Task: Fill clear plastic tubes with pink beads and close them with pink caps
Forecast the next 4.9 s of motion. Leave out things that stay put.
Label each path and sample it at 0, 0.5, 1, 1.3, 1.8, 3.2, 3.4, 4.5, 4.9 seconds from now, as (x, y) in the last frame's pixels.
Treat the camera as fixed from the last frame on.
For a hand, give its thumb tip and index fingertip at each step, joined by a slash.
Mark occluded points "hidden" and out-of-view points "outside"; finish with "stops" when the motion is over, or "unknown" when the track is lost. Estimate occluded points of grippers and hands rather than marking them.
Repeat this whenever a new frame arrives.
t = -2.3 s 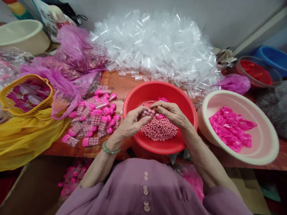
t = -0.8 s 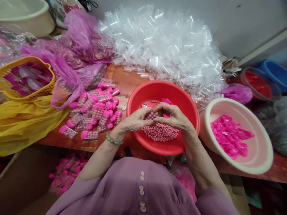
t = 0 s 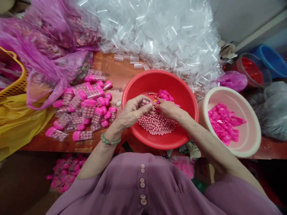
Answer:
pink cap: hidden (172, 95) (156, 103) (154, 102) (155, 91) (149, 99) (147, 98) hidden hidden
left hand: (155, 105)/(152, 104) (158, 106)/(152, 104) (156, 104)/(150, 99) (154, 104)/(149, 100) (160, 108)/(155, 104) (157, 105)/(157, 110) (156, 102)/(157, 107) (93, 83)/(85, 76) (143, 107)/(136, 101)
right hand: (159, 111)/(158, 112) (172, 96)/(168, 93) (158, 104)/(156, 99) (151, 107)/(148, 97) (155, 94)/(155, 86) (145, 114)/(144, 94) (145, 112)/(143, 91) (137, 106)/(142, 99) (140, 96)/(142, 94)

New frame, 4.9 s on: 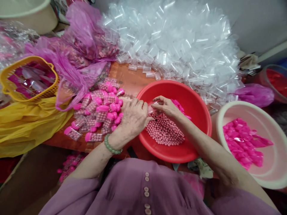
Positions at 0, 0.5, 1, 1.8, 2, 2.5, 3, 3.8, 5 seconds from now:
clear plastic tube: (152, 108) (170, 96) (184, 103) (181, 102) (175, 106) (160, 115) (155, 108) (151, 101) (150, 104)
left hand: (152, 116)/(146, 109) (160, 108)/(159, 103) (159, 102)/(156, 104) (161, 141)/(162, 144) (164, 144)/(169, 145) (159, 121)/(162, 116) (157, 115)/(158, 108) (156, 106)/(156, 101) (156, 108)/(157, 106)
right hand: (150, 105)/(152, 103) (176, 90)/(172, 87) (176, 109)/(181, 99) (176, 107)/(178, 99) (171, 110)/(170, 102) (158, 105)/(158, 110) (153, 126)/(155, 132) (155, 132)/(149, 128) (149, 121)/(139, 119)

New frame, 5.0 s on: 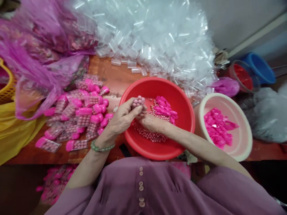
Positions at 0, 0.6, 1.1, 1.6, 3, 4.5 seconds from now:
clear plastic tube: (138, 103) (145, 105) (150, 105) (157, 108) (156, 114) (158, 121)
pink cap: hidden hidden (160, 99) (174, 103) (177, 112) (167, 114)
left hand: (145, 106)/(146, 104) (152, 109)/(152, 106) (158, 110)/(157, 108) (166, 113)/(162, 111) (173, 124)/(163, 110) (167, 126)/(167, 123)
right hand: (138, 119)/(129, 118) (153, 110)/(152, 108) (159, 104)/(156, 101) (173, 106)/(167, 97) (185, 108)/(178, 105) (167, 114)/(170, 111)

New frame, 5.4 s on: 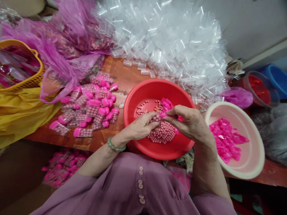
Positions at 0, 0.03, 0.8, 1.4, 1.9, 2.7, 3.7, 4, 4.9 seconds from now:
clear plastic tube: (156, 119) (156, 120) (155, 118) (155, 113) (153, 112) (150, 116) (149, 117) (151, 118) (150, 113)
pink cap: (163, 115) (164, 115) (167, 112) (170, 110) (169, 109) (163, 108) (160, 108) (159, 110) (169, 105)
left hand: (161, 123)/(160, 124) (161, 123)/(160, 124) (160, 121)/(158, 122) (158, 117)/(157, 118) (157, 116)/(157, 115) (144, 96)/(161, 115) (144, 97)/(159, 117) (153, 105)/(159, 122) (154, 114)/(160, 113)
right hand: (164, 118)/(168, 119) (165, 118)/(168, 119) (167, 114)/(169, 113) (169, 109)/(170, 109) (167, 110)/(170, 109) (164, 107)/(166, 106) (159, 108)/(162, 107) (159, 112)/(160, 111) (170, 105)/(173, 103)

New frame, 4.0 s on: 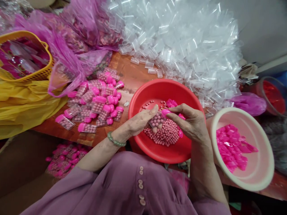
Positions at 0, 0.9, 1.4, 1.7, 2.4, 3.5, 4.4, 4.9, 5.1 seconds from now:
clear plastic tube: (157, 120) (158, 115) (157, 114) (154, 111) (150, 104) (146, 101) (151, 118) (154, 138) (154, 138)
pink cap: (166, 112) (178, 108) (178, 111) (171, 118) hidden hidden (176, 128) hidden hidden
left hand: (161, 106)/(165, 124) (162, 116)/(167, 115) (160, 126)/(169, 109) (158, 118)/(166, 105) (156, 112)/(162, 97) (152, 107)/(159, 98) (150, 117)/(161, 113) (155, 135)/(163, 131) (151, 128)/(163, 130)
right hand: (166, 114)/(167, 113) (179, 108)/(182, 105) (182, 109)/(182, 102) (170, 118)/(168, 117) (160, 135)/(158, 136) (164, 135)/(164, 138) (169, 129)/(169, 126) (165, 130)/(160, 127) (158, 141)/(158, 140)

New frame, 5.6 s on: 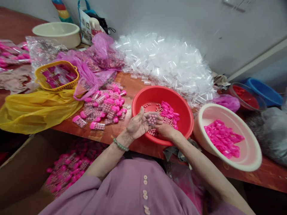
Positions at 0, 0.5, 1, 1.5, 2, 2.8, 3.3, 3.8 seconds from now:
clear plastic tube: (152, 119) (152, 119) (153, 117) (152, 115) (154, 116) (173, 107) (159, 113) (166, 109)
pink cap: hidden hidden (157, 106) (155, 110) (158, 111) (179, 102) (162, 107) (170, 102)
left hand: (145, 105)/(161, 111) (149, 111)/(159, 112) (158, 121)/(159, 116) (159, 116)/(159, 117) (160, 114)/(159, 119) (150, 103)/(156, 107) stops
right hand: (156, 132)/(150, 128) (158, 124)/(159, 125) (159, 104)/(159, 102) (155, 109)/(155, 108) (153, 119)/(156, 108) (159, 113)/(172, 99) (153, 117)/(162, 101) (158, 115)/(172, 97)

